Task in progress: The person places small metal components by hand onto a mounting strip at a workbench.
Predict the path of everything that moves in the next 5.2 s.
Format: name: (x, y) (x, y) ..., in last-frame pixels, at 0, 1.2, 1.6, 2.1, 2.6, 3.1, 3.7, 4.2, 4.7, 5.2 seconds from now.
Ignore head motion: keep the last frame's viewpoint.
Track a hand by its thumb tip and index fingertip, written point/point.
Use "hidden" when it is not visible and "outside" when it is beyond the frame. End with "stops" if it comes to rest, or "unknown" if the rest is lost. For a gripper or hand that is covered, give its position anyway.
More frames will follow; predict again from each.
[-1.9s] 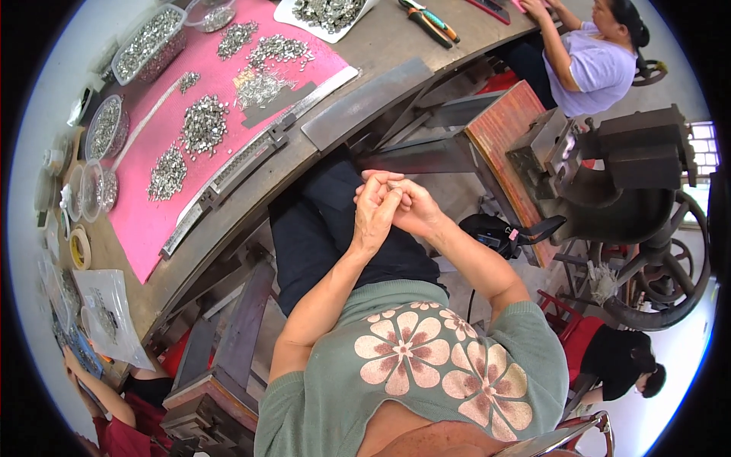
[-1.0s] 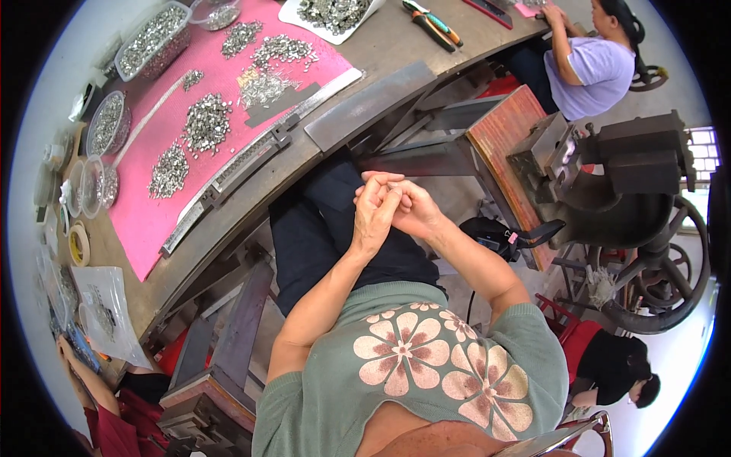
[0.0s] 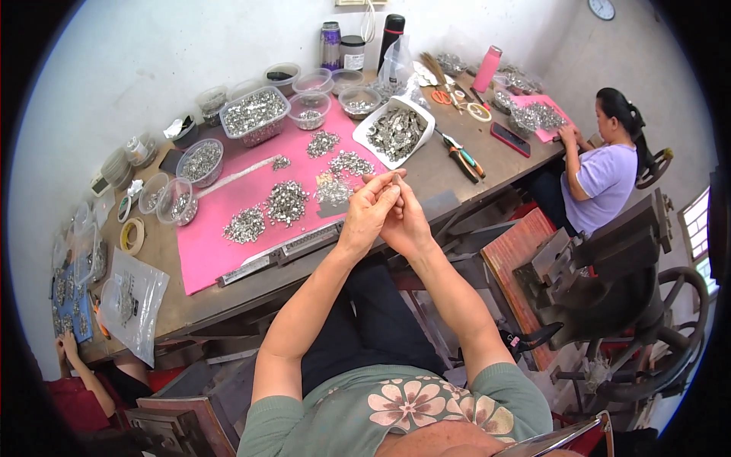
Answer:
left hand: (398, 187)/(404, 172) (404, 200)/(414, 188) (406, 204)/(416, 191) (408, 208)/(416, 194) (409, 211)/(416, 198) (407, 212)/(413, 200) (407, 214)/(411, 202) (408, 216)/(411, 204) stops
right hand: (400, 178)/(395, 191) (409, 184)/(400, 187) (408, 206)/(400, 206) (409, 204)/(402, 200) (411, 203)/(402, 201) (412, 207)/(401, 208) (408, 208)/(390, 208) (408, 208)/(387, 206) stops

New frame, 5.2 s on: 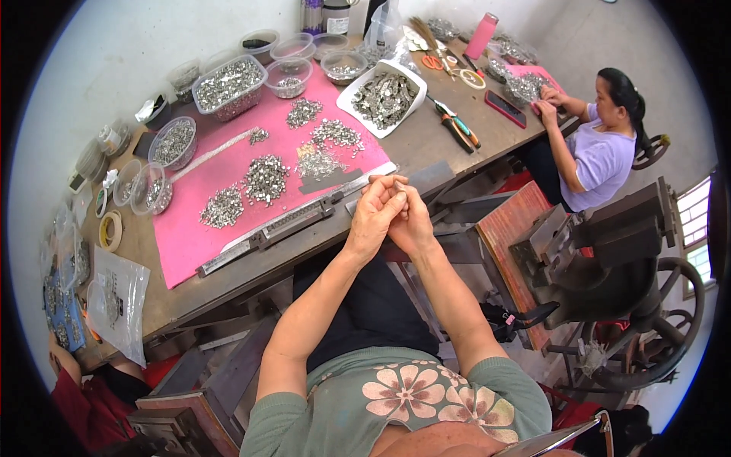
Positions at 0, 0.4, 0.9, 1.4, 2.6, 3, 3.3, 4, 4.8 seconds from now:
left hand: (402, 193)/(405, 180) (402, 195)/(406, 183) (384, 186)/(389, 174) (200, 209)/(198, 196) (128, 231)/(127, 222) (130, 236)/(128, 227) (130, 236)/(129, 228) (116, 249)/(114, 240) (97, 281)/(94, 271)
right hand: (402, 184)/(374, 179) (400, 183)/(372, 179) (381, 178)/(362, 174) (204, 195)/(193, 207) (132, 221)/(129, 229) (134, 227)/(132, 235) (137, 227)/(136, 235) (120, 239)/(122, 247) (97, 271)/(100, 278)

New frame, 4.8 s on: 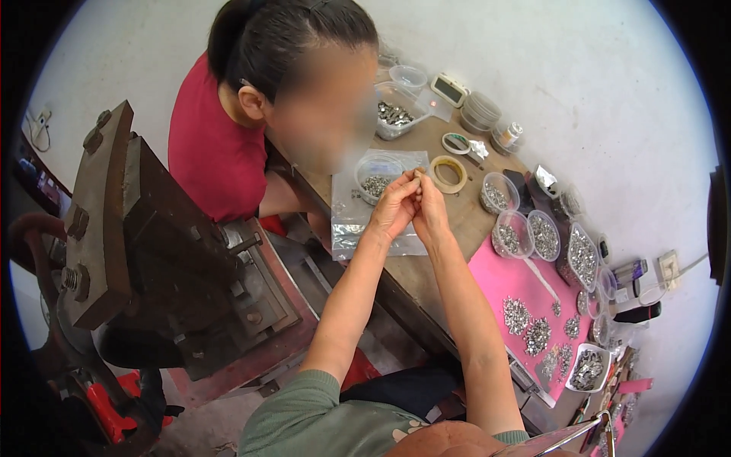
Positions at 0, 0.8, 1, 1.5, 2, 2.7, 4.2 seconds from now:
left hand: (415, 179)/(421, 170) (413, 178)/(419, 168) (426, 188)/(433, 178) (538, 312)/(547, 304) (551, 387)/(557, 382) (481, 371)/(486, 371) (487, 385)/(499, 380)
right hand: (420, 172)/(411, 176) (417, 172)/(408, 174) (432, 181)/(421, 183) (537, 305)/(527, 293) (543, 379)/(540, 365) (493, 451)/(505, 440) (527, 400)/(530, 396)

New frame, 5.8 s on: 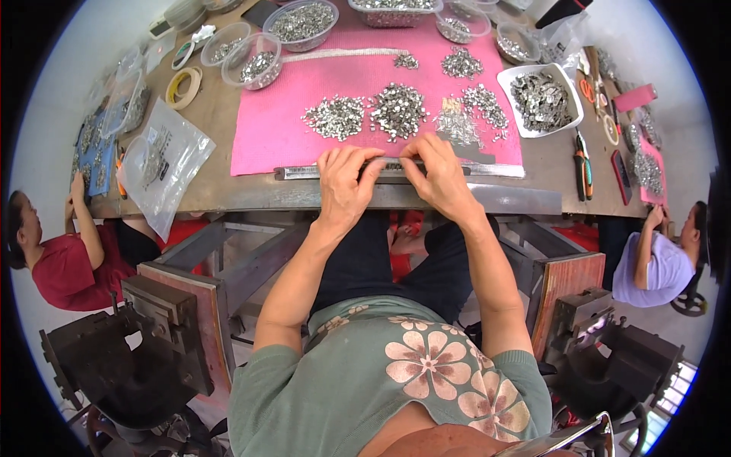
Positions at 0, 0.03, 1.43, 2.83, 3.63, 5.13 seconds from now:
left hand: (382, 163)/(379, 155) (379, 163)/(377, 155) (386, 138)/(381, 134) (395, 168)/(391, 162) (390, 136)/(384, 133) (403, 138)/(402, 127)
right hand: (405, 161)/(409, 156) (404, 163)/(407, 158) (403, 153)/(407, 150) (418, 135)/(418, 132) (413, 160)/(416, 158) (475, 140)/(461, 153)

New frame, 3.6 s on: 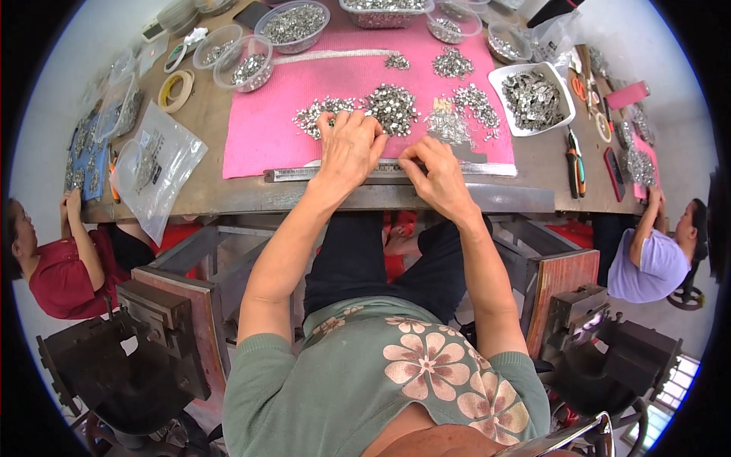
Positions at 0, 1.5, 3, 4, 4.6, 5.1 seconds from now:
left hand: (382, 138)/(376, 134) (395, 139)/(394, 128) (448, 173)/(449, 167) (449, 175)/(446, 170) (444, 183)/(444, 172) (371, 135)/(368, 131)
right hand: (405, 161)/(408, 159) (467, 140)/(453, 153) (455, 160)/(460, 190) (452, 164)/(462, 195) (452, 172)/(451, 196) (413, 136)/(415, 131)

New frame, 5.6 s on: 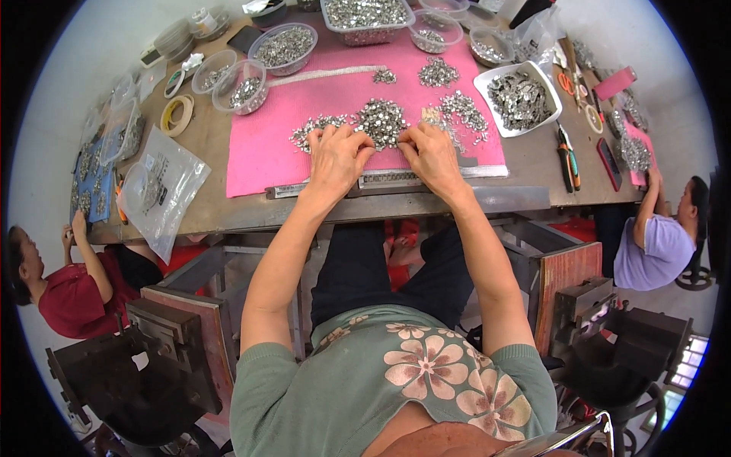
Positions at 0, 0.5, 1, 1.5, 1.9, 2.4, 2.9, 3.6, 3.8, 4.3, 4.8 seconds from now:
left hand: (371, 150)/(367, 146) (393, 178)/(389, 173) (374, 152)/(370, 147) (390, 169)/(387, 164) (391, 179)/(392, 171) (388, 163)/(382, 157) (380, 150)/(374, 146) (381, 153)/(377, 148) (380, 151)/(376, 148) (397, 173)/(396, 164) (404, 177)/(401, 170)
right hand: (403, 143)/(406, 138) (403, 142)/(406, 139) (403, 145)/(405, 142) (411, 173)/(414, 170) (411, 176)/(413, 172) (398, 147)/(403, 142) (412, 153)/(415, 149) (411, 180)/(411, 170) (415, 168)/(415, 161) (397, 147)/(404, 145) (417, 174)/(420, 172)

